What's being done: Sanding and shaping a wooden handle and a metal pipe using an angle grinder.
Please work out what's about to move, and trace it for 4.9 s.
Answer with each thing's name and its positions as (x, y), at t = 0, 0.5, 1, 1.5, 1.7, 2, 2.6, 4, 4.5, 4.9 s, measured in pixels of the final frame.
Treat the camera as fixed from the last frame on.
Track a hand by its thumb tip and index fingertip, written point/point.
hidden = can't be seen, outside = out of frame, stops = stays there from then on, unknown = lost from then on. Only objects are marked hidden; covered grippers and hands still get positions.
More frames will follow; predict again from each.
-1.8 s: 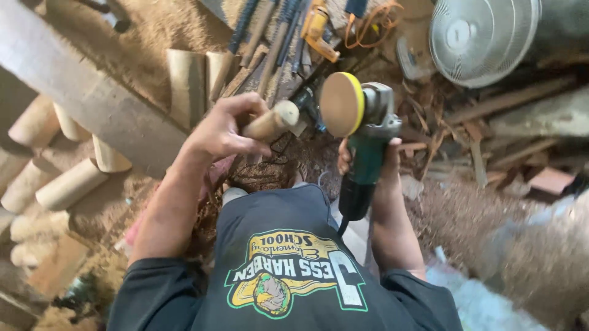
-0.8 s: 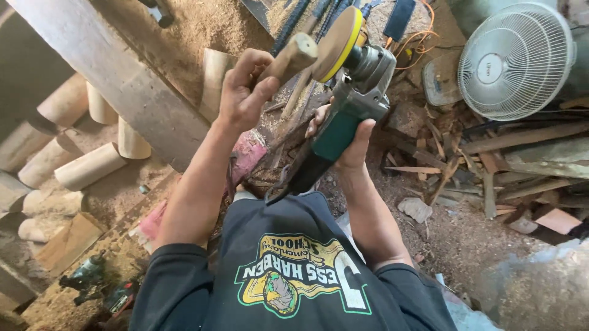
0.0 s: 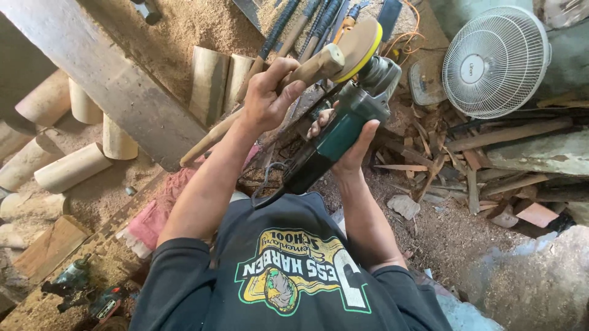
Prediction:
long wooden handle: (260, 103) (259, 105) (257, 108) (257, 107) (258, 110) (257, 108) (254, 107) (248, 111) (257, 83) (256, 93)
green angle grinder with yellow sanding disc: (342, 124) (340, 126) (338, 128) (336, 132) (339, 129) (337, 130) (332, 132) (334, 131) (342, 126) (329, 126)
left hand: (304, 84)/(299, 69) (305, 84)/(301, 71) (305, 84)/(296, 71) (301, 80)/(293, 71) (299, 86)/(293, 73) (290, 83)/(282, 72) (285, 80)/(285, 76) (284, 87)/(278, 64) (272, 80)/(270, 71) (272, 77)/(279, 72)
right hand: (382, 124)/(336, 104) (379, 126)/(335, 108) (374, 126)/(330, 110) (373, 131)/(326, 114) (378, 122)/(331, 106) (376, 122)/(327, 108) (368, 125)/(321, 110) (369, 124)/(323, 111) (378, 122)/(330, 109) (363, 121)/(317, 110)

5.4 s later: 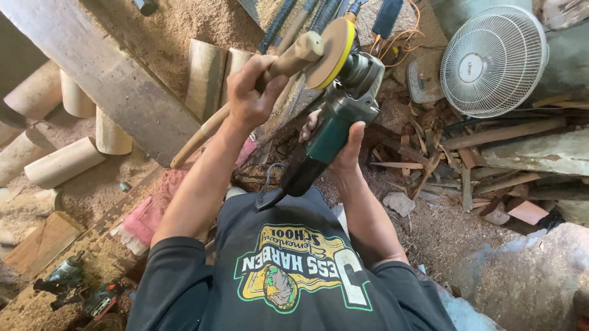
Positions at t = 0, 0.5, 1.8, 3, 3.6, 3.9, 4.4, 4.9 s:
long wooden handle: (247, 97) (248, 106) (244, 119) (252, 118) (177, 66) (52, 167) outside (54, 163)
green angle grinder with yellow sanding disc: (332, 127) (341, 126) (378, 129) (366, 127) (395, 110) (375, 129) (359, 134) (366, 145)
left hand: (287, 78)/(277, 64) (295, 87)/(278, 74) (311, 109)/(296, 86) (300, 101)/(296, 78) (213, 83)/(202, 66) (107, 150)/(87, 142) outside (90, 137)/(89, 140)
right hand: (368, 127)/(320, 113) (374, 124)/(333, 108) (403, 135)/(366, 116) (398, 132)/(354, 109) (438, 106)/(382, 96) (411, 127)/(370, 112) (387, 120)/(348, 121) (381, 139)/(355, 130)

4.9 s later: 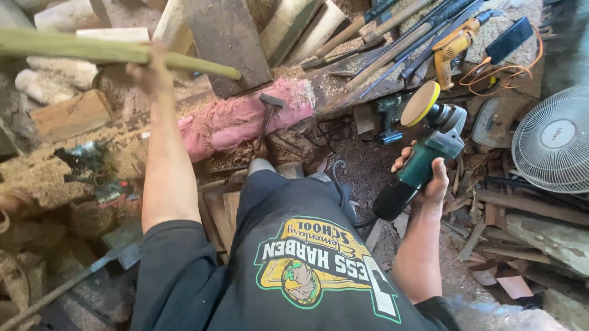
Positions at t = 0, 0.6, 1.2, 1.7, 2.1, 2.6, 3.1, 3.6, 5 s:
long wooden handle: (115, 52) (152, 116) (222, 156) (223, 136) (159, 124) (209, 178) (216, 198) (171, 142) (178, 131)
green angle grinder with yellow sanding disc: (421, 161) (430, 161) (397, 165) (356, 147) (355, 111) (296, 105) (244, 47) (234, 35) (204, 50)
short metal pipe sleeve: (167, 103) (167, 103) (167, 103) (167, 103) (167, 103) (167, 103) (167, 103) (167, 103) (167, 82)
left hand: (157, 41)/(155, 43) (142, 103)/(136, 104) (215, 151)/(211, 140) (233, 127)/(231, 127) (152, 116)/(143, 118) (216, 193)/(208, 197) (224, 196)/(221, 201) (178, 138)/(172, 149) (180, 133)/(176, 141)
right hand: (442, 161)/(415, 142) (449, 164)/(423, 146) (401, 168)/(388, 161) (350, 154)/(348, 150) (355, 120)/(342, 116) (301, 111)/(299, 113) (256, 64)/(258, 56) (250, 55)/(257, 30) (186, 88)/(189, 78)

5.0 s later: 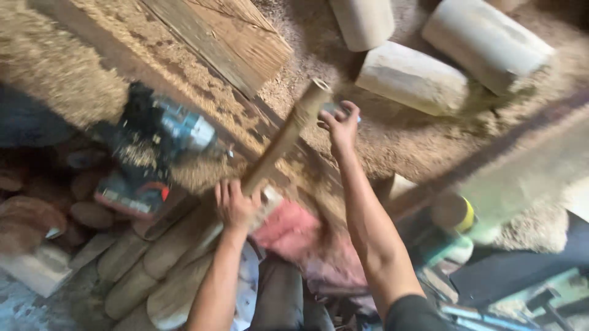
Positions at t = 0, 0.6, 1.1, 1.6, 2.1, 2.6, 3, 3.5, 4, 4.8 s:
long wooden handle: (258, 173) outside outside outside outside outside outside outside outside outside
short metal pipe sleeve: (331, 112) outside outside outside outside outside outside hidden hidden outside
hammer with dark reddish-brown handle: (554, 314) (554, 314) hidden hidden hidden hidden hidden hidden hidden (497, 253)
left hand: (259, 186)/(239, 181) outside outside outside outside outside outside outside outside outside
right hand: (324, 112)/(340, 102) outside outside outside outside outside outside outside outside (518, 261)/(532, 263)

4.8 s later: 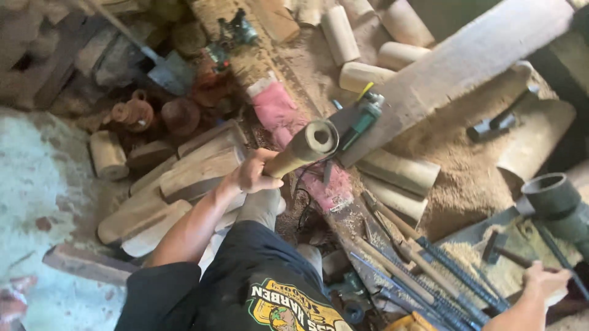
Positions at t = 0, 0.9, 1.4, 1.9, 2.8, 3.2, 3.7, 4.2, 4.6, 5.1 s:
long wooden handle: (279, 165) (254, 195) (235, 200) (255, 201) (247, 189) (284, 101) (291, 107) (306, 87) (305, 81) (305, 81)
green angle grinder with yellow sanding disc: (361, 121) (361, 121) (361, 121) (361, 121) (361, 121) (361, 121) (361, 121) (361, 121) (361, 121) (382, 130)
short metal pipe sleeve: (318, 140) (265, 159) (243, 167) (281, 187) (333, 194) (361, 198) (334, 153) (334, 126) (320, 127) (301, 117)
hammer with dark reddish-brown handle: (511, 256) (401, 235) (375, 199) (350, 193) (357, 188) stops
left hand: (279, 183)/(282, 174) (250, 206)/(268, 200) (226, 203)/(250, 202) (250, 210)/(267, 212) (279, 194)/(269, 185) (288, 111)/(278, 93) (311, 98)/(311, 74) (299, 115)/(295, 97) (312, 116)/(321, 124) (292, 112)/(306, 121)
right hand: (537, 261)/(556, 269) (429, 243)/(431, 242) (379, 200)/(384, 199) (330, 197)/(359, 174) (538, 244)/(540, 244) (365, 208)/(372, 189) (342, 159)/(343, 149) (322, 129)/(344, 124) (316, 134)/(337, 127) (363, 142)/(371, 145)

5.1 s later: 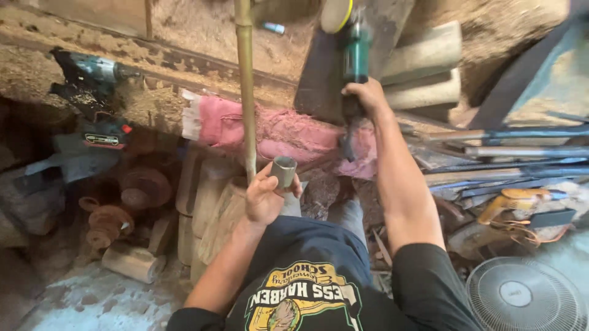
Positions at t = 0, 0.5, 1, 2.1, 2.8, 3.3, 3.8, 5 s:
green angle grinder with yellow sanding disc: (355, 60) (369, 165) (390, 173) (444, 213) (444, 216) (441, 215) (443, 211) (446, 225)
short metal pipe sleeve: (283, 172) (322, 156) hidden (454, 172) (483, 198) (484, 205) (471, 195) (473, 195)
left hand: (271, 181)/(289, 168) (312, 161)/(322, 169) (344, 167)/(356, 171) (442, 168)/(439, 165) (480, 209)/(478, 183) (466, 211)/(503, 201) (459, 199)/(493, 201) (473, 207)/(469, 175)
right hand: (344, 90)/(352, 83) (378, 177)/(365, 150) (411, 178)/(404, 153) (473, 219)/(443, 184) (469, 222)/(448, 186) (464, 220)/(436, 191) (460, 212)/(433, 188) (466, 232)/(445, 195)

